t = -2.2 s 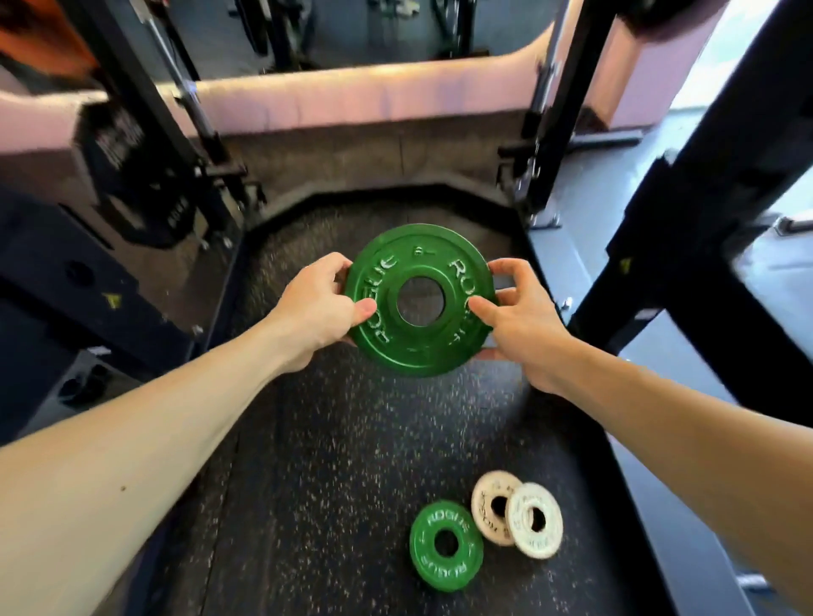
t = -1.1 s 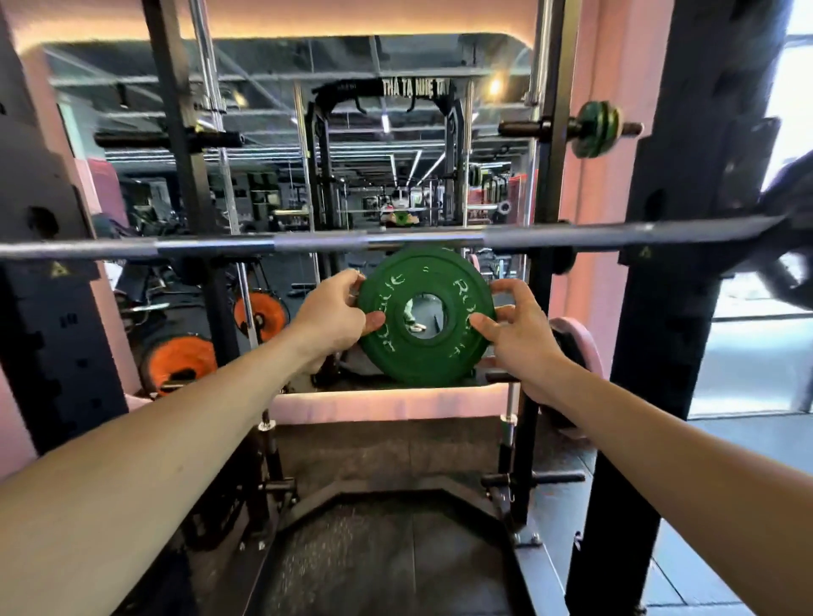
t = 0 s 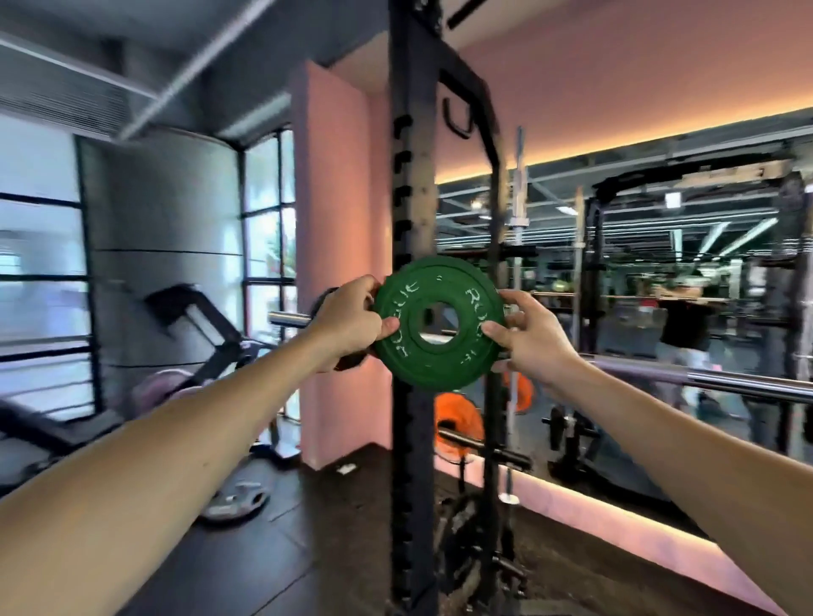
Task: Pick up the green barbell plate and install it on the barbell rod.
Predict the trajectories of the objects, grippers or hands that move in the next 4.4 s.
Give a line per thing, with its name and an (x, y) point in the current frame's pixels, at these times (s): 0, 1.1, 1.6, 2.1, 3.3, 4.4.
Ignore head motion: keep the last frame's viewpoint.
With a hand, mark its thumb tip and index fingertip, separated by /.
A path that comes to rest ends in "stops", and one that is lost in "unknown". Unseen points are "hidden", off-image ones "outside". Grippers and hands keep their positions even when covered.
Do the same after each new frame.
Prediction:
green Rogue barbell plate: (438, 324) outside outside (60, 305) (260, 296) (371, 293)
left hand: (397, 326)/(391, 304) outside outside (25, 303)/(26, 295) (249, 294)/(250, 290) (374, 294)/(375, 289)
right hand: (482, 326)/(488, 296) outside outside (65, 304)/(71, 293) (262, 296)/(266, 289) (374, 295)/(376, 289)

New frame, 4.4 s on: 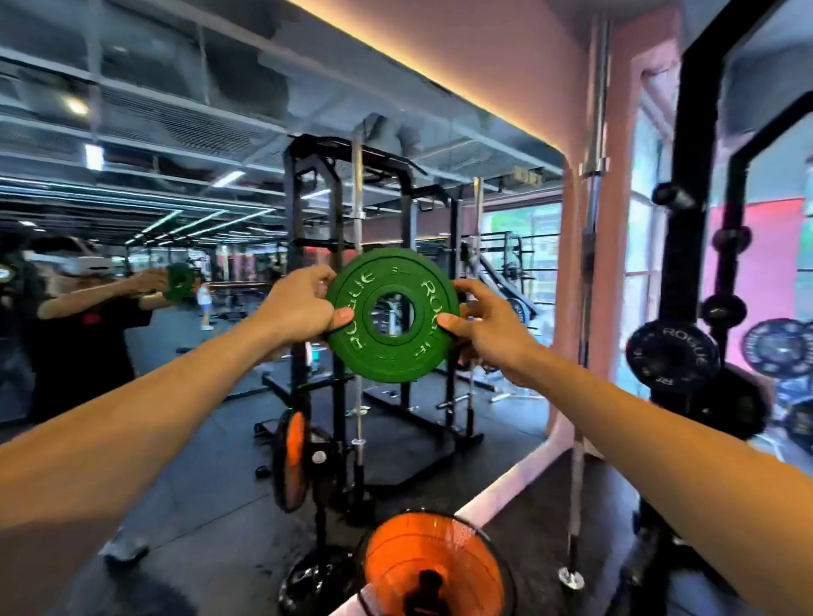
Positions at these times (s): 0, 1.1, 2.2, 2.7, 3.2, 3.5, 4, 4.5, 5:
green Rogue barbell plate: (393, 315) (629, 284) (679, 188) (687, 199) (690, 202) (689, 203) (689, 200) (689, 200) hidden
left hand: (349, 318)/(348, 295) (583, 281)/(583, 266) (635, 197)/(635, 185) (649, 206)/(649, 196) (653, 210)/(654, 200) (657, 218)/(650, 214) (690, 296)/(689, 281) outside unknown
right hand: (439, 318)/(442, 289) (653, 283)/(660, 262) (702, 190)/(710, 171) (709, 200)/(718, 185) (712, 203)/(723, 189) (711, 208)/(725, 197) (718, 292)/(734, 276) outside unknown

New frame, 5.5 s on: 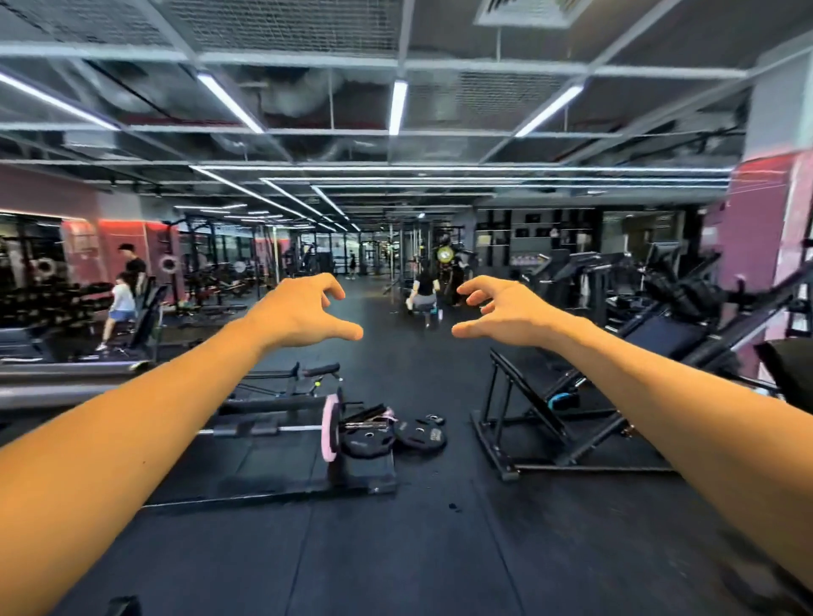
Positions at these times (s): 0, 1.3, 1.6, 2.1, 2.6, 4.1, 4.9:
left hand: (366, 332)/(347, 302) (233, 290)/(217, 280) (198, 292)/(183, 283) (117, 294)/(96, 286) outside outside outside
right hand: (451, 329)/(455, 293) (275, 289)/(272, 277) (237, 291)/(233, 280) (156, 292)/(147, 282) (40, 302)/(24, 292) outside outside

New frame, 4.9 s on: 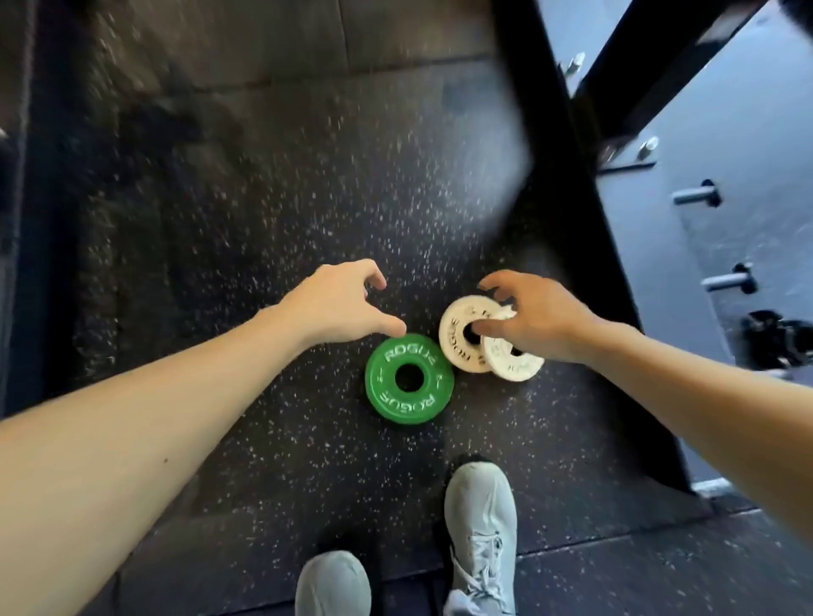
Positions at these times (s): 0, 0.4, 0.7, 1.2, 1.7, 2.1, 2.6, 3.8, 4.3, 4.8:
green Rogue barbell plate: (409, 378) (408, 379) (408, 378) (385, 333) hidden hidden hidden hidden hidden hidden
left hand: (412, 330)/(388, 289) (401, 387)/(374, 349) (403, 374)/(375, 343) (378, 321)/(344, 288) unknown
right hand: (469, 327)/(476, 283) (421, 385)/(439, 353) (417, 379)/(440, 355) (396, 326)/(429, 300) unknown

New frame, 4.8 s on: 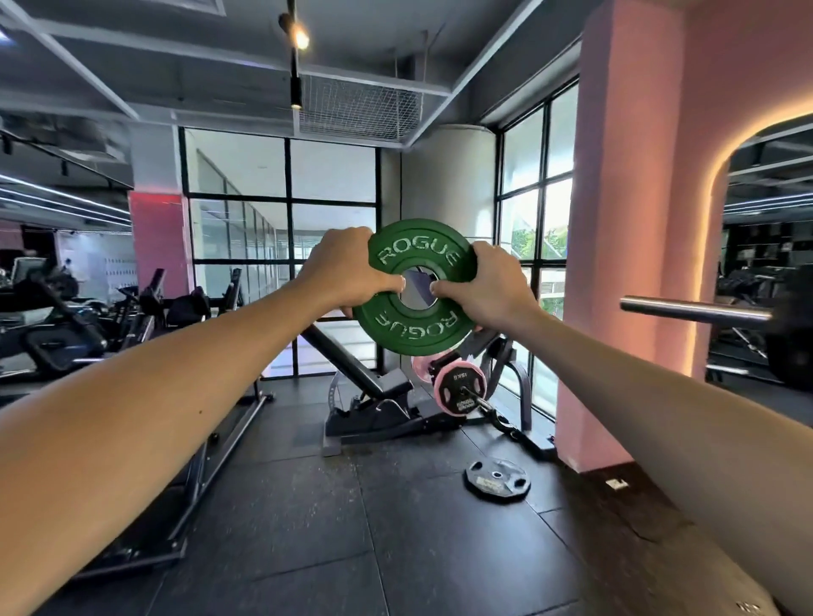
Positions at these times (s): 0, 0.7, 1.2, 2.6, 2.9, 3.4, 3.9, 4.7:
green Rogue barbell plate: (418, 287) (423, 275) (465, 274) (646, 273) (693, 271) (772, 273) outside outside
left hand: (406, 288)/(383, 260) (417, 272)/(412, 263) (460, 272)/(456, 266) (641, 271)/(642, 265) (687, 269)/(689, 262) (764, 270)/(777, 261) (811, 273)/outside outside
right hand: (431, 284)/(455, 267) (428, 274)/(442, 264) (468, 274)/(477, 268) (646, 272)/(655, 267) (693, 270)/(706, 263) (767, 272)/(778, 266) (811, 273)/outside outside

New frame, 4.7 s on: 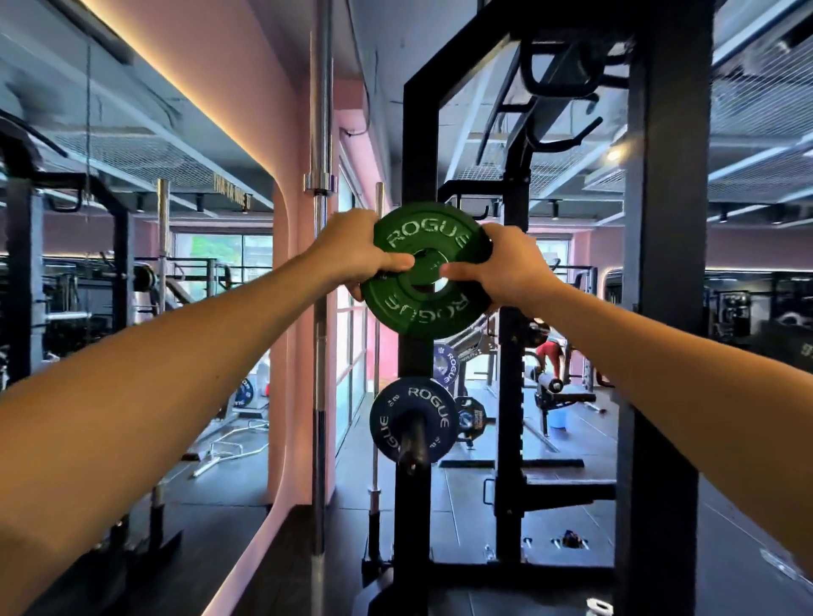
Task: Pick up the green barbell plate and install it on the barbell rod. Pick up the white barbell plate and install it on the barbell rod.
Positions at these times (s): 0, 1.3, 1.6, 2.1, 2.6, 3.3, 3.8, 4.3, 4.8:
green Rogue barbell plate: (428, 269) (419, 241) (418, 241) (419, 241) (419, 241) hidden hidden hidden hidden
left hand: (413, 262)/(388, 243) (404, 233)/(396, 226) (404, 233)/(394, 225) (429, 336)/(416, 321) (571, 389)/(561, 364) unknown
right hand: (439, 269)/(461, 246) (439, 228)/(441, 225) (439, 230)/(441, 229) (447, 334)/(461, 320) (609, 392)/(625, 368) unknown

